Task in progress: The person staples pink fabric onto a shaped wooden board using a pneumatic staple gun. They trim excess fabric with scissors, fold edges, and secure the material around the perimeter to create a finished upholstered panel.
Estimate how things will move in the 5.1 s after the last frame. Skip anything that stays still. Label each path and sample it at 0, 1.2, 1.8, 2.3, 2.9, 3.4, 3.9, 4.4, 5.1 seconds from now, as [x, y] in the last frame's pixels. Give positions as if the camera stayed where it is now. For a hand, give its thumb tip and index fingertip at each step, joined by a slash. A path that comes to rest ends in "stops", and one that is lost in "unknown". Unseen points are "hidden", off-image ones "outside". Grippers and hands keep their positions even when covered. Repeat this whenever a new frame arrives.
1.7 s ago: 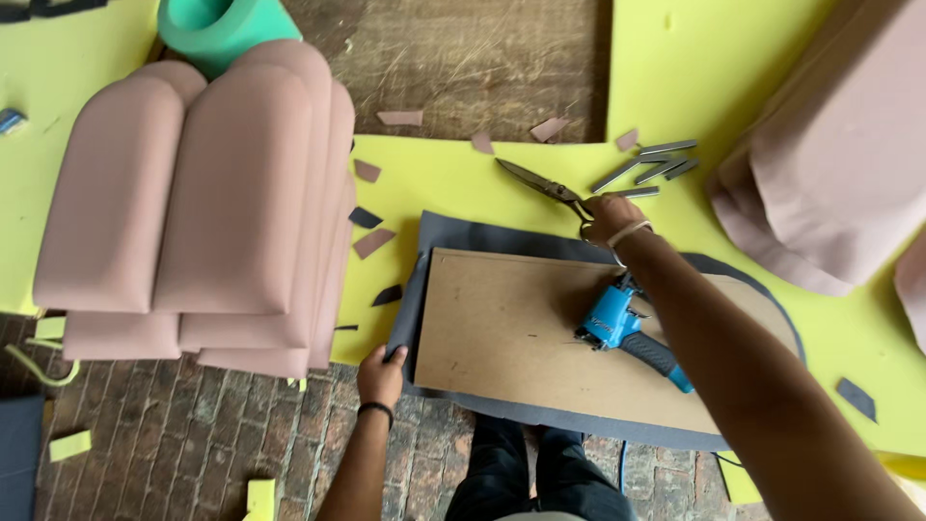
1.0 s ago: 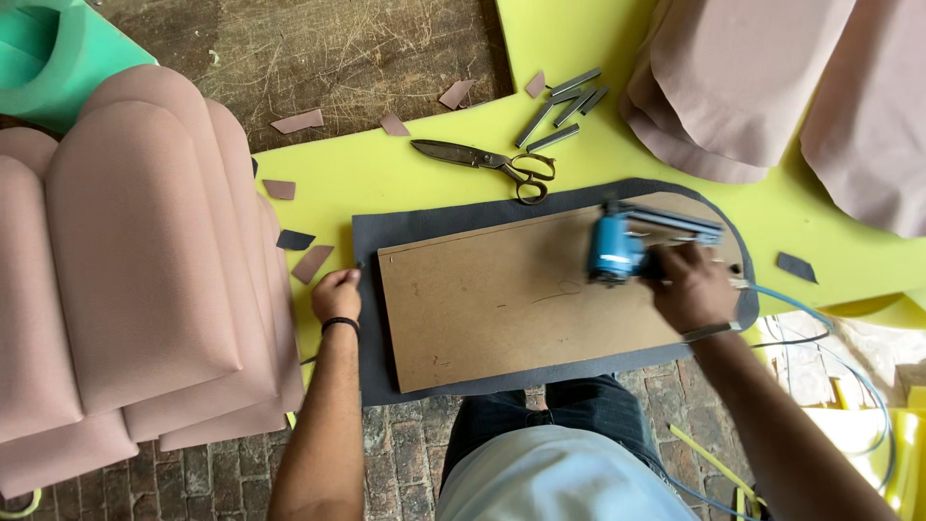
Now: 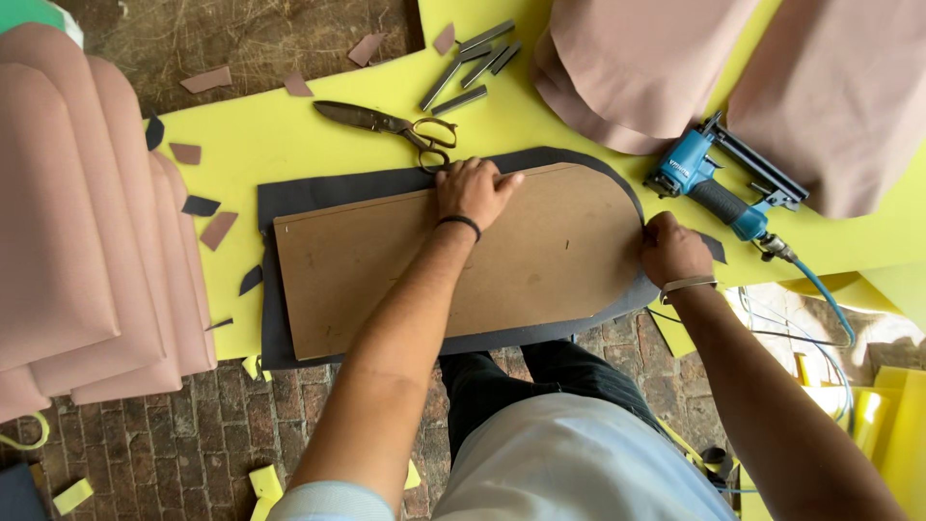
metal scissors: [394, 126] [389, 95] [374, 84] stops
arched wooden board: [463, 263] [467, 256] [460, 265] [471, 276] [505, 258] [494, 236] [498, 229] [457, 228] [447, 231]
pink fabric piece with grey backing: [434, 179] [459, 175] [436, 182] [498, 173] [467, 162] [454, 146] [437, 145] [470, 309] [454, 312]
left hand: [521, 176]/[498, 176] [398, 96]/[396, 62] [535, 173]/[528, 150] [526, 139]/[515, 130] [290, 209]/[275, 203] [284, 244]/[259, 250] [284, 297]/[267, 295] [300, 278]/[288, 272] [305, 281]/[291, 265]
right hand: [648, 231]/[652, 225] [636, 229]/[659, 219] [625, 235]/[644, 233] [634, 252]/[649, 250] [691, 203]/[675, 213] [668, 186]/[662, 201] [669, 165]/[673, 189] [625, 159]/[630, 154] [590, 188]/[598, 173]

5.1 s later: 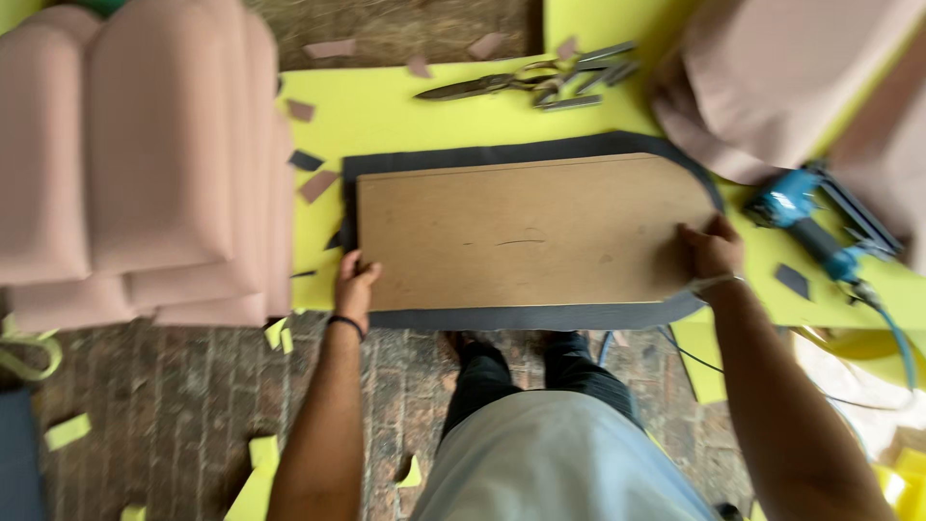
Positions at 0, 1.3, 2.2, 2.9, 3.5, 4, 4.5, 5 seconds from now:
blue pneumatic staple gun: [809, 214] [809, 214] [809, 214] [809, 214] [809, 214] [781, 193] [857, 54] outside
arched wooden board: [528, 236] [529, 229] [429, 81] [474, 140] [538, 206] [555, 148] stops
pink fabric piece with grey backing: [521, 316] [530, 314] [379, 209] outside [452, 74] outside outside [501, 13]
left hand: [381, 259]/[368, 241] [353, 237]/[330, 232] outside outside outside outside outside outside
right hand: [681, 219]/[691, 206] [676, 231]/[719, 205] [531, 154]/[542, 151] outside outside [735, 236]/[786, 184] [799, 125]/[800, 102] outside

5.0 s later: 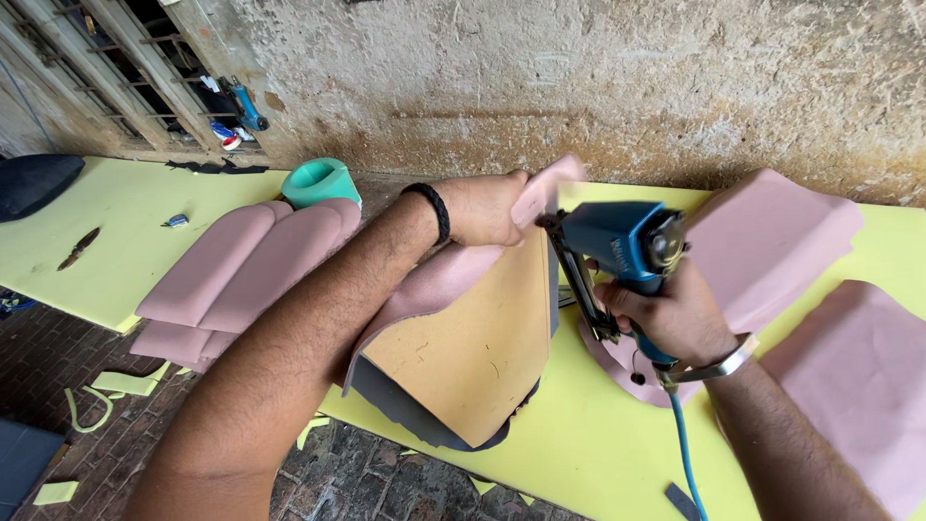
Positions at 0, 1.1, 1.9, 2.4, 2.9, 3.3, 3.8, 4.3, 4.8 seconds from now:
blue pneumatic staple gun: [615, 263] [546, 439] [546, 439] [546, 439] [585, 402] [542, 312] [511, 291] [529, 296] [575, 240]
arched wooden board: [466, 340] [502, 307] [488, 285] [487, 281] [470, 300] [465, 313] [464, 333] [473, 334] [483, 328]
pink fabric piece with grey backing: [449, 275] [462, 257] [439, 222] [441, 200] [441, 196] [435, 201] [437, 208] [444, 255] [435, 272]
left hand: [516, 237]/[514, 193] [444, 228]/[495, 190] [427, 251]/[440, 204] [418, 251]/[421, 216] [418, 259]/[424, 212] [411, 274]/[421, 214] [417, 301]/[423, 222] [479, 213]/[490, 168] [478, 243]/[484, 168]
right hand: [606, 304]/[607, 285] [435, 358]/[469, 281] [450, 286]/[418, 332] [438, 305]/[430, 317] [593, 436]/[604, 406] [546, 358]/[546, 332] [525, 345]/[537, 332] [542, 341]/[555, 323] [576, 295]/[567, 261]

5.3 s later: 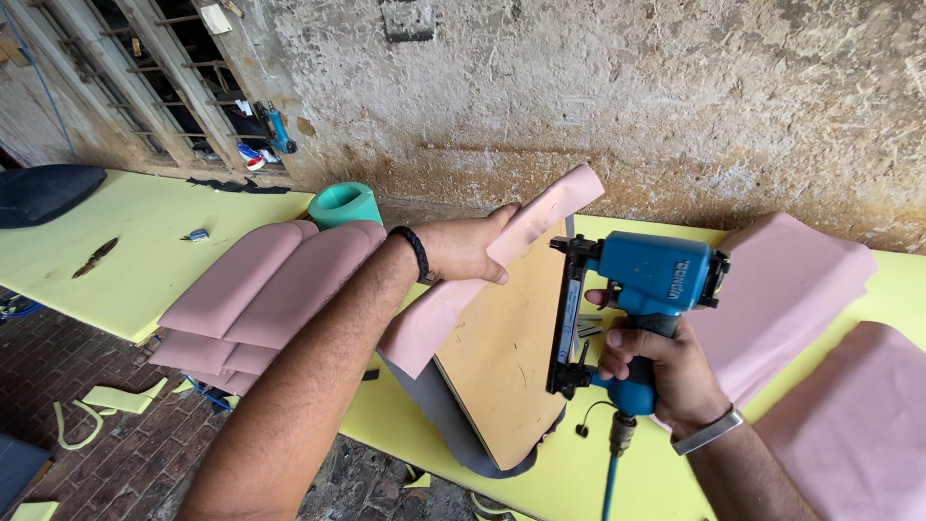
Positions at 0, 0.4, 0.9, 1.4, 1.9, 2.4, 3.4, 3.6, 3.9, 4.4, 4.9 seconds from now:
blue pneumatic staple gun: [637, 297] [583, 309] [581, 326] [632, 348] [667, 387] [534, 381] [525, 346] [515, 345] [512, 346] [503, 335] [513, 338]
arched wooden board: [503, 347] [497, 358] [491, 343] [495, 336] [482, 374] [502, 450] stops
pink fabric piece with grey backing: [470, 285] [469, 298] [474, 276] [463, 259] [377, 307] outside stops
left hand: [504, 285]/[510, 201] [500, 295]/[512, 205] [517, 241]/[511, 197] [493, 249]/[498, 219] [372, 319]/[384, 308] [432, 391]/[434, 377] [527, 359]/[533, 355] [561, 349]/[564, 353] [567, 358]/[569, 362] [552, 350]/[559, 353] [506, 346]/[511, 335]
right hand: [610, 339]/[591, 298] [580, 353]/[567, 311] [576, 369]/[565, 327] [623, 394]/[621, 371] [678, 442]/[649, 412] [584, 440]/[573, 417] [579, 410]/[572, 391] [569, 415]/[561, 397] [561, 421]/[553, 401] [554, 413]/[547, 392] [565, 418]/[558, 397]

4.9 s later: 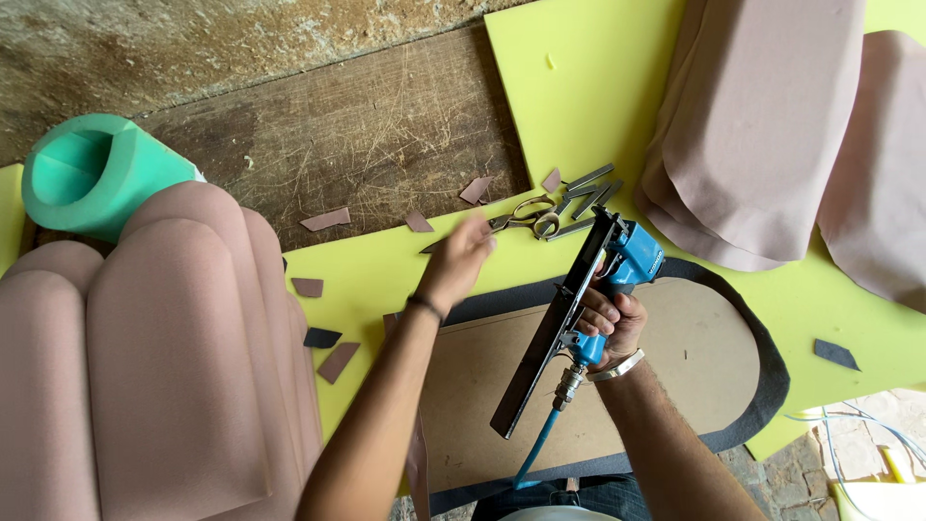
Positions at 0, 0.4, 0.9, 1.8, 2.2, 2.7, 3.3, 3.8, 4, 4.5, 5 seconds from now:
blue pneumatic staple gun: [608, 278] [629, 266] [638, 277] [794, 270] [824, 289] [807, 304] [807, 304] [760, 288] [752, 279] [696, 403] [581, 365]
arched wooden board: [579, 376] [579, 376] [579, 376] [579, 376] [579, 376] [545, 361] [537, 309] [535, 324] [523, 365] [584, 406] [592, 372]
pink fabric piece with grey backing: [572, 469] [572, 469] [572, 469] [572, 469] [572, 469] [478, 286] [610, 275] [595, 308] [576, 374] [608, 464] [623, 434]
left hand: [492, 241]/[487, 222] [547, 347]/[548, 306] [541, 330]/[539, 299] [575, 368]/[571, 362] [607, 416]/[608, 428] [597, 407]/[593, 404] [448, 496]/[466, 438] [461, 454]/[433, 439] [417, 513]/[388, 482] [405, 396]/[415, 376] [446, 356]/[442, 364]
right hand: [623, 296]/[599, 276] [634, 288]/[612, 267] [624, 286]/[598, 266] [756, 311]/[749, 254] [750, 304]/[742, 258] [553, 283]/[564, 246] [574, 363]/[564, 363] [697, 302]/[705, 253] [705, 299]/[714, 236] [672, 386]/[658, 320] [587, 369]/[566, 325]

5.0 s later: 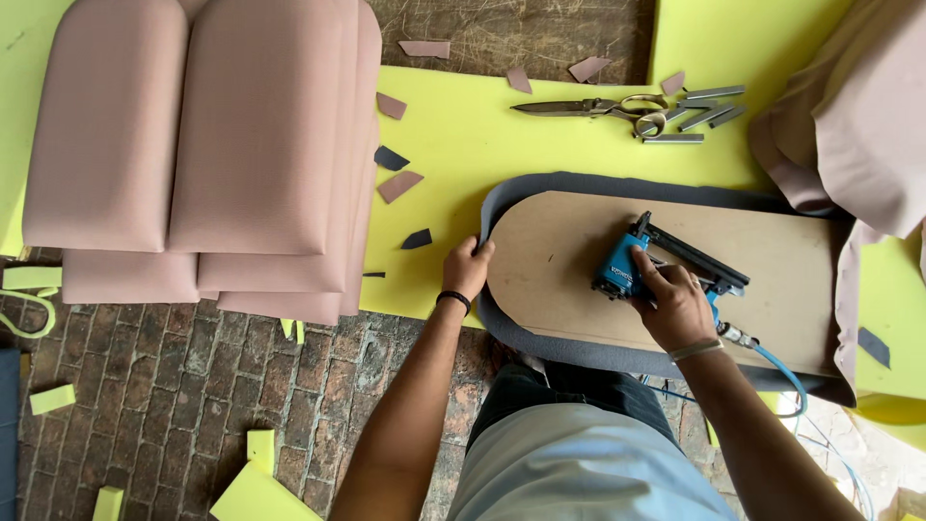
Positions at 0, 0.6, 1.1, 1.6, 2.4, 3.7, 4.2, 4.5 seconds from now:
blue pneumatic staple gun: [654, 269] [615, 233] [615, 233] [615, 233] [615, 233] [661, 261] [546, 246] [563, 248]
arched wooden board: [658, 282] [629, 247] stops
pink fabric piece with grey backing: [644, 360] [587, 162] [598, 157] [536, 296] [574, 139] [624, 155] [617, 168] [611, 165]
left hand: [492, 241]/[485, 248] [457, 246]/[452, 250] [477, 232]/[472, 231] [494, 232]/[485, 231] [487, 257]/[484, 255] [531, 256]/[537, 258] [542, 262]/[546, 256] [545, 260]/[542, 252]
right hand: [629, 296]/[631, 246] [478, 283]/[469, 232] [496, 265]/[488, 230] [526, 199]/[517, 189] [480, 228]/[507, 253] [646, 313]/[685, 260] [555, 281]/[568, 290] [571, 282]/[584, 292]

